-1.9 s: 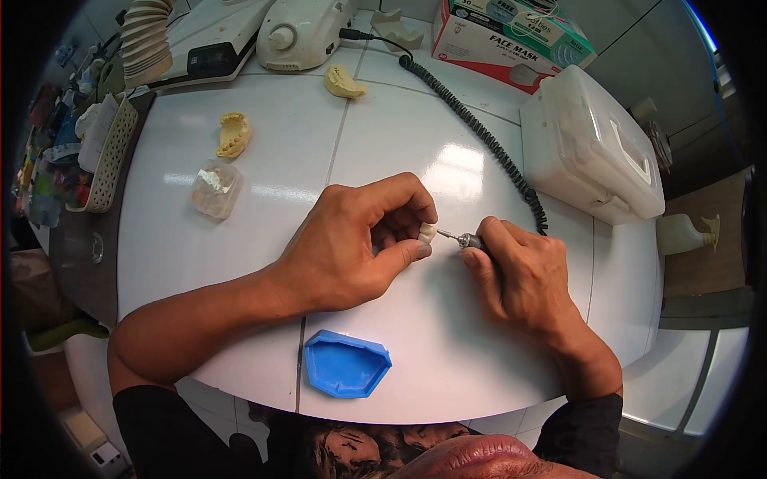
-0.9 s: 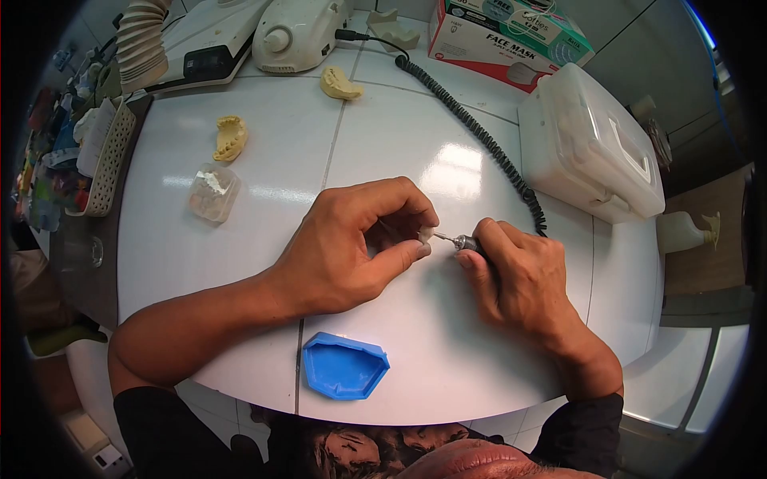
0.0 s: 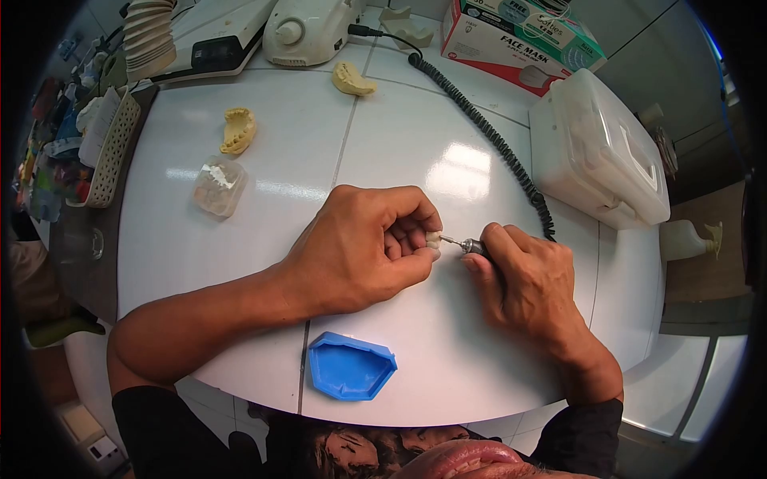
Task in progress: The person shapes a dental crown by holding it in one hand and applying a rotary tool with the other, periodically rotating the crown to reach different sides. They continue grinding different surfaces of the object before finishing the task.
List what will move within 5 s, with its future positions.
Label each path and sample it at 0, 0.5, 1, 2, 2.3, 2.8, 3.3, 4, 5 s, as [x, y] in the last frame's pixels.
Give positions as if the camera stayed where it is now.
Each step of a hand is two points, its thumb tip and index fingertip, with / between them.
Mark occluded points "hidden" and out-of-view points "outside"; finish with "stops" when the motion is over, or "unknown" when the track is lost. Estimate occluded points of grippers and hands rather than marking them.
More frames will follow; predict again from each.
corded rotary dental handpiece: [481, 248] [478, 250] [477, 250] [482, 245] [481, 247] [482, 247] [481, 249] [485, 244] [484, 233]
right hand: [466, 256]/[493, 259] [463, 259]/[490, 261] [462, 259]/[489, 260] [463, 256]/[492, 258] [465, 255]/[493, 258] [467, 255]/[493, 258] [468, 257]/[492, 260] [471, 250]/[496, 256] [483, 241]/[496, 244]

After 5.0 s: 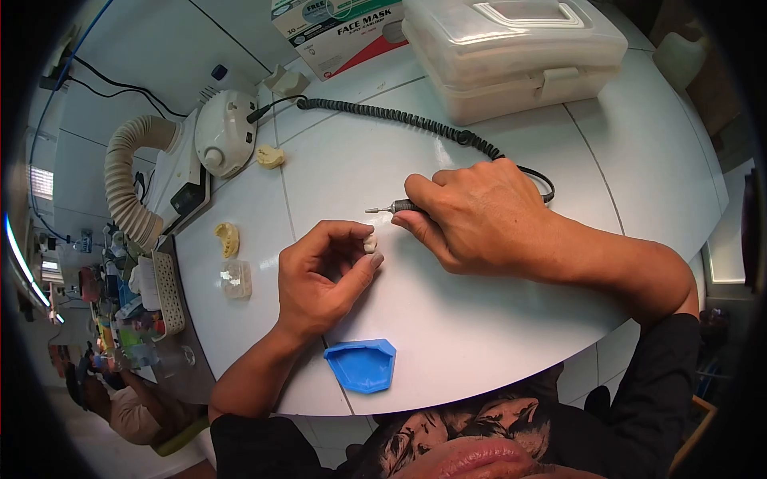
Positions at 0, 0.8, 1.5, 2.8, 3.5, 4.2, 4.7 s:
small ivory dental crown: [370, 244] [365, 244] [359, 231] [359, 235] [358, 232] [359, 234] [366, 238]
corded rotary dental handpiece: [410, 206] [411, 209] [412, 207] [414, 208] [414, 212] [414, 213] [414, 229]
left hand: [372, 261]/[367, 235] [367, 256]/[360, 241] [362, 249]/[357, 219] [365, 250]/[354, 228] [357, 247]/[350, 223] [363, 248]/[352, 226] [367, 253]/[358, 228]
right hand: [404, 216]/[437, 205] [406, 219]/[439, 207] [405, 220]/[436, 208] [406, 222]/[438, 211] [407, 227]/[434, 213] [406, 228]/[433, 214] [408, 243]/[435, 229]

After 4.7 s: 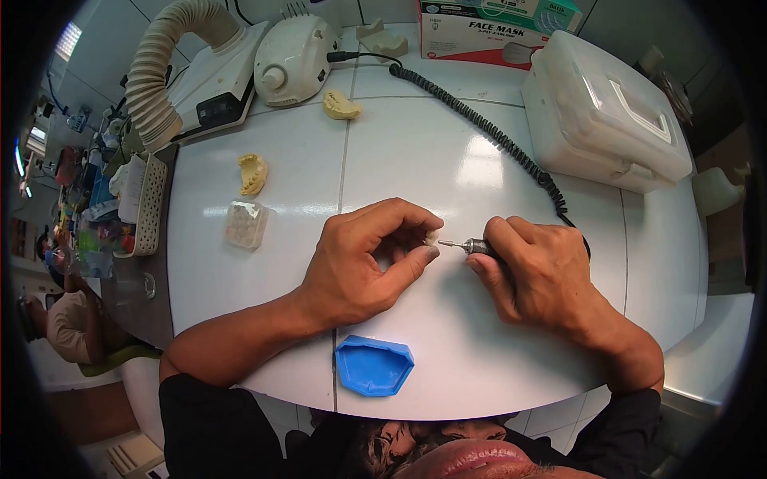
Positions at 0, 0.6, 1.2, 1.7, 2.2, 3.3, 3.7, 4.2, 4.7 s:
small ivory dental crown: [431, 238] [460, 279] [465, 274] [469, 269] [455, 287] [427, 227] [431, 239] [436, 242] [438, 253]
corded rotary dental handpiece: [483, 248] [485, 248] [475, 300] [500, 315] [482, 324] [492, 241] [489, 248] stops
left hand: [429, 255]/[431, 225] [421, 243]/[423, 216] [419, 238]/[423, 219] [440, 289]/[444, 259] [439, 298]/[452, 275] [426, 245]/[434, 217] [430, 262]/[434, 228] [433, 261]/[431, 238] [433, 270]/[433, 245]
right hand: [473, 260]/[502, 255] [478, 265]/[499, 251] [480, 297]/[466, 277] [481, 281]/[477, 277] [468, 297]/[468, 285] [471, 253]/[510, 250] [469, 259]/[509, 255] [466, 263]/[511, 259] [462, 268]/[508, 261]

